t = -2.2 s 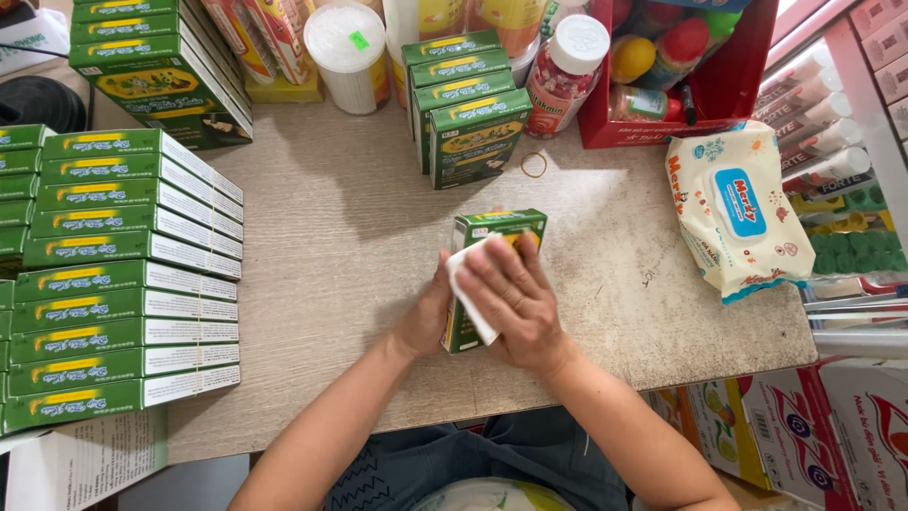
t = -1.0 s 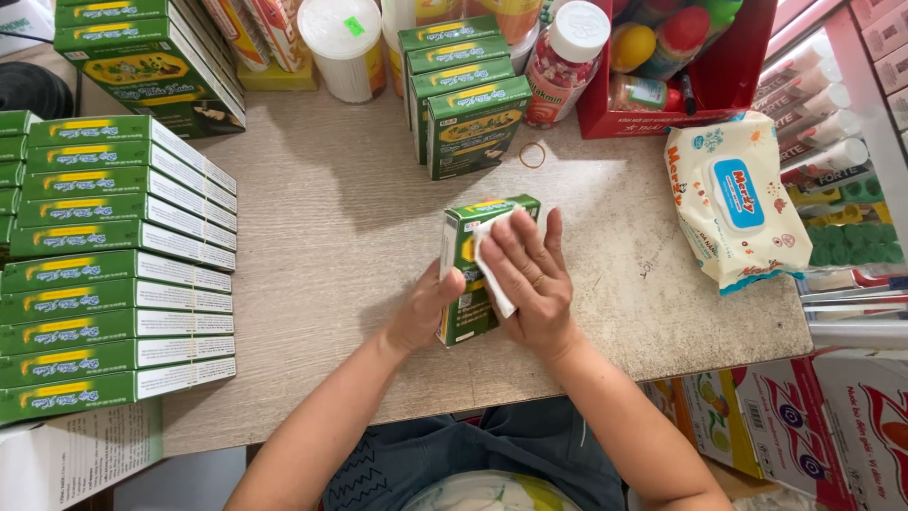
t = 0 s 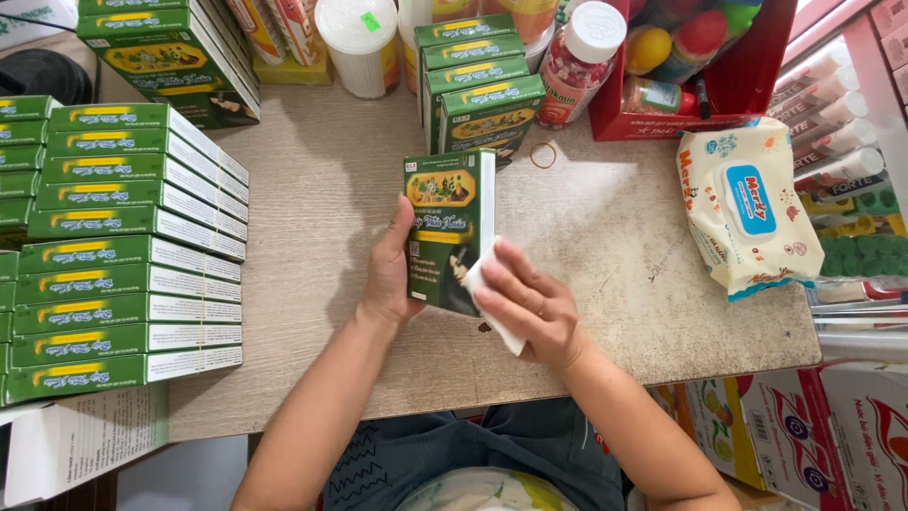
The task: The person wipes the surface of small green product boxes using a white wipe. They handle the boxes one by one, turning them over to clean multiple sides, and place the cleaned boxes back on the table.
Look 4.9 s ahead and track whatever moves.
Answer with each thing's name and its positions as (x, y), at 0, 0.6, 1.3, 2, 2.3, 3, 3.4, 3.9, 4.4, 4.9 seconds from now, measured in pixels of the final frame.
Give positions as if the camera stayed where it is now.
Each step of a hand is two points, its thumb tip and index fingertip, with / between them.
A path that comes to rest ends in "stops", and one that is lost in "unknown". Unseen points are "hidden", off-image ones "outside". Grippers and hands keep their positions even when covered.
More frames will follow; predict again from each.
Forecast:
small green product box: (448, 231) (484, 269) (425, 219) (483, 253) (459, 229) (464, 220) (498, 247) (500, 238) (449, 215) (496, 256)
white wipe: (492, 301) (544, 265) (484, 300) (540, 254) (516, 260) (493, 252) (514, 244) (462, 274) (470, 271) (489, 245)
left hand: (403, 199)/(455, 197) (467, 241)/(484, 199) (395, 196)/(425, 182) (460, 229)/(466, 190) (404, 199)/(460, 194) (401, 211)/(460, 194) (448, 235)/(497, 229) (422, 221)/(493, 218) (397, 206)/(453, 191) (453, 231)/(492, 222)
right hand: (492, 294)/(488, 280) (534, 269)/(534, 247) (479, 309)/(470, 285) (537, 257)/(537, 225) (515, 257)/(513, 228) (484, 267)/(474, 232) (507, 253)/(507, 214) (466, 287)/(450, 249) (474, 283)/(452, 250) (487, 260)/(486, 215)

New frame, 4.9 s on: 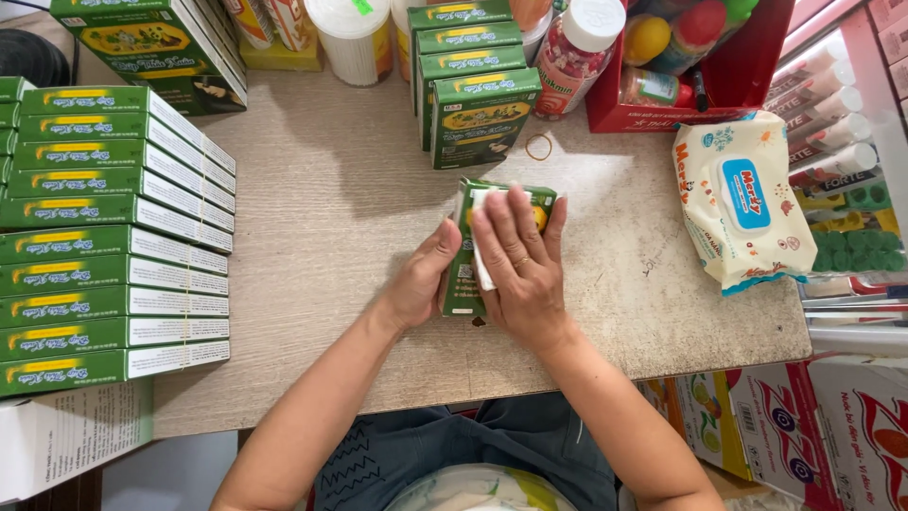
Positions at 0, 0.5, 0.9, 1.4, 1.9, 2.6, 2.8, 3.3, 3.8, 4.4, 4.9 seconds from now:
small green product box: (491, 250) (484, 246) (429, 201) (499, 240) (493, 245) (462, 233) (473, 242) (481, 255) (458, 227) (488, 261) (505, 269)
white wipe: (484, 238) (506, 229) (456, 282) (487, 250) (573, 215) (471, 315) (488, 298) (534, 250) (481, 308) (530, 268) (545, 257)
left hand: (446, 223)/(486, 215) (447, 225)/(487, 212) (379, 195)/(442, 181) (467, 238)/(485, 196) (480, 239)/(480, 202) (436, 209)/(453, 181) (449, 218)/(470, 186) (468, 233)/(479, 192) (429, 208)/(441, 175) (470, 234)/(478, 195) (486, 247)/(497, 207)
right hand: (481, 253)/(481, 207) (497, 242)/(495, 202) (467, 281)/(446, 249) (480, 256)/(473, 223) (550, 222)/(553, 189) (472, 315)/(459, 302) (480, 302)/(470, 289) (528, 251)/(524, 230) (475, 315)/(463, 297) (512, 271)/(509, 259) (543, 257)/(539, 235)

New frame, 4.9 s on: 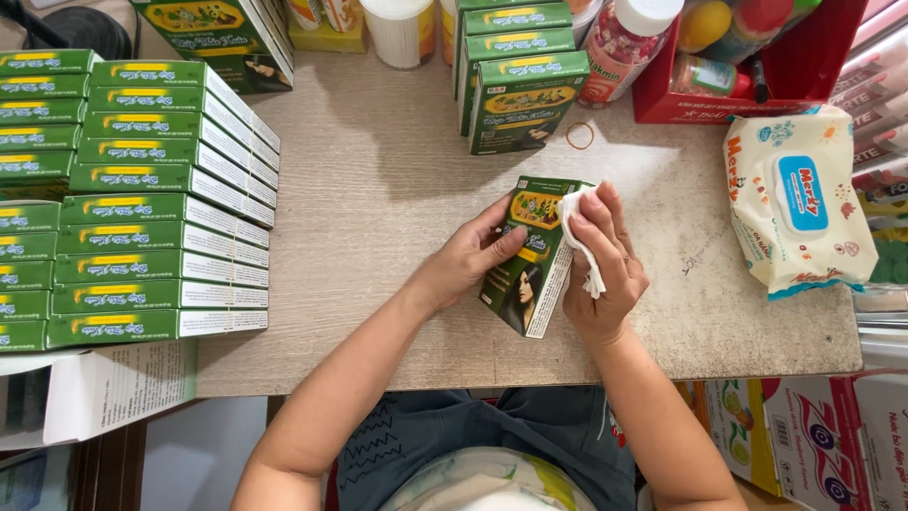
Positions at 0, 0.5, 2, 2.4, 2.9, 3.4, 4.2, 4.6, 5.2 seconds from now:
small green product box: (536, 254) (504, 222) (491, 211) (493, 202) (462, 185) (462, 187) (513, 225) (523, 235) (495, 212)
white wipe: (580, 243) (506, 300) (585, 234) (525, 252) (483, 278) (480, 281) (545, 227) (522, 240) (535, 234)
left hand: (519, 230)/(531, 191) (490, 204)/(505, 178) (468, 206)/(521, 182) (445, 189)/(498, 185) (394, 174)/(475, 160) (399, 177)/(473, 161) (471, 210)/(524, 209) (495, 217)/(534, 219) (454, 206)/(515, 195)
right hand: (578, 242)/(575, 219) (507, 297)/(494, 276) (579, 239)/(574, 212) (535, 241)/(525, 219) (494, 283)/(463, 256) (491, 293)/(459, 267) (543, 230)/(537, 197) (512, 246)/(510, 216) (532, 231)/(527, 202)

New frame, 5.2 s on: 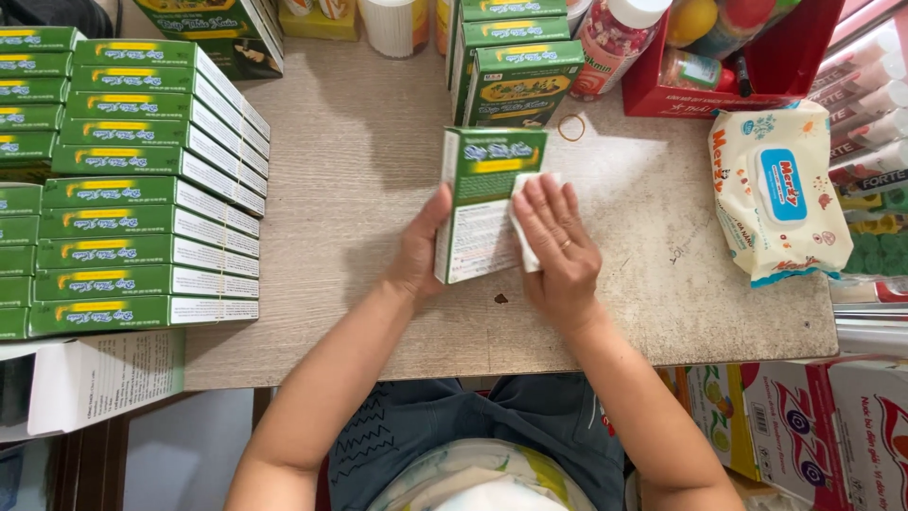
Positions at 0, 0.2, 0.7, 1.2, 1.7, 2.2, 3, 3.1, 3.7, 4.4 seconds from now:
small green product box: (488, 203) (463, 186) (480, 197) (513, 227) (503, 209) (463, 182) (499, 215) (483, 201) (468, 190) (506, 222)
white wipe: (528, 224) (498, 244) (468, 283) (515, 238) (493, 250) (475, 272) (520, 230) (500, 239) (475, 277) (542, 209)
left hand: (447, 196)/(508, 185) (416, 178)/(480, 163) (419, 179)/(484, 172) (473, 206)/(529, 210) (474, 204)/(520, 201) (403, 178)/(479, 166) (465, 202)/(523, 201) (444, 195)/(508, 189) (408, 184)/(481, 169) (468, 205)/(525, 201)
right hand: (525, 221)/(520, 192) (501, 242)/(489, 214) (475, 283)/(448, 264) (497, 260)/(493, 223) (503, 244)/(493, 218) (476, 279)/(451, 253) (519, 225)/(514, 197) (503, 239)/(493, 211) (475, 277)/(451, 254) (534, 212)/(533, 183)

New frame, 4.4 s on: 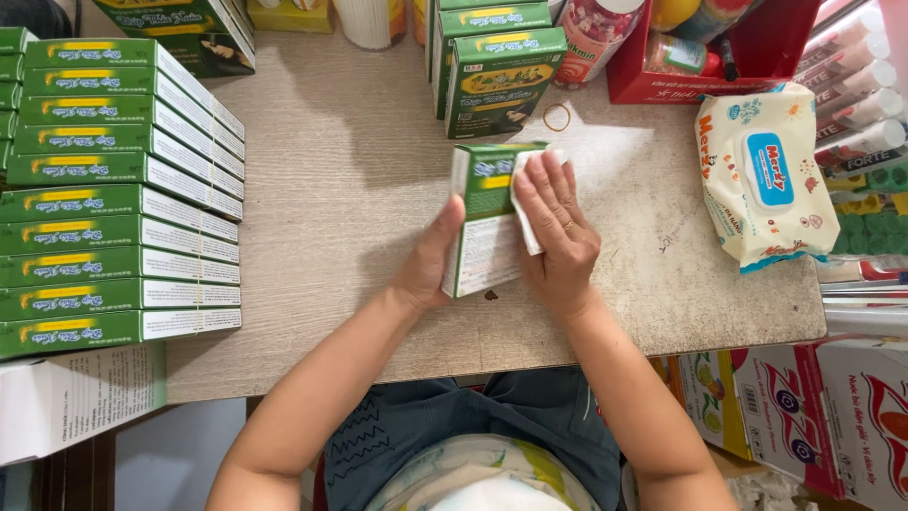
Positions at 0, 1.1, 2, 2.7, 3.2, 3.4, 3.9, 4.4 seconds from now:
small green product box: (492, 217) (445, 181) (492, 218) (493, 217) (423, 164) (422, 168) (480, 202) (509, 232)
white wipe: (528, 203) (449, 281) (537, 194) (522, 201) (474, 244) (466, 255) (489, 232) (509, 230)
left hand: (452, 202)/(511, 195) (379, 180)/(456, 160) (478, 226)/(495, 183) (472, 218)/(498, 190) (378, 178)/(435, 144) (371, 176)/(432, 142) (439, 204)/(490, 190) (488, 229)/(509, 195)
right hand: (520, 207)/(517, 177) (454, 284)/(430, 265) (536, 196)/(534, 160) (516, 209)/(515, 175) (484, 245)/(458, 220) (483, 255)/(450, 231) (486, 239)/(468, 213) (509, 225)/(509, 190)

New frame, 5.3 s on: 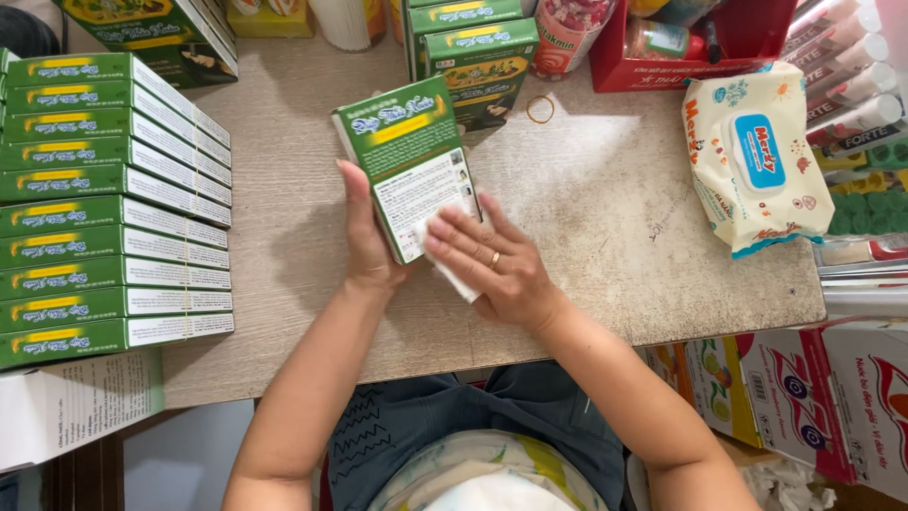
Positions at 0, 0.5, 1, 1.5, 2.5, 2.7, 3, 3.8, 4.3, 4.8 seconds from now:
small green product box: (409, 168) (474, 203) (368, 178) (310, 132) (311, 141) stops
white wipe: (454, 264) (547, 184) (558, 164) (561, 167) (562, 160) (568, 159) (570, 157) (550, 210) (489, 223) (474, 308)
small green product box: (481, 72) (481, 72) (481, 72) (481, 72) (481, 72) (493, 82) (495, 91) (504, 227) (512, 216) (504, 246)
left hand: (342, 171)/(423, 141) (418, 176)/(489, 173) (366, 176)/(367, 123) (359, 128)/(272, 73) (498, 106)/(429, 66) (494, 108)/(433, 76) (492, 125)/(442, 108) (504, 239)/(492, 187) (523, 306)/(452, 226) (487, 328)/(430, 236)
right hand: (455, 259)/(424, 240) (529, 191)/(531, 158) (591, 163)/(562, 141) (592, 161)/(562, 137) (598, 156)/(568, 133) (601, 153)/(571, 130) (599, 152)/(570, 130) (556, 204)/(551, 174) (502, 254)/(478, 213) (502, 323)/(467, 294)

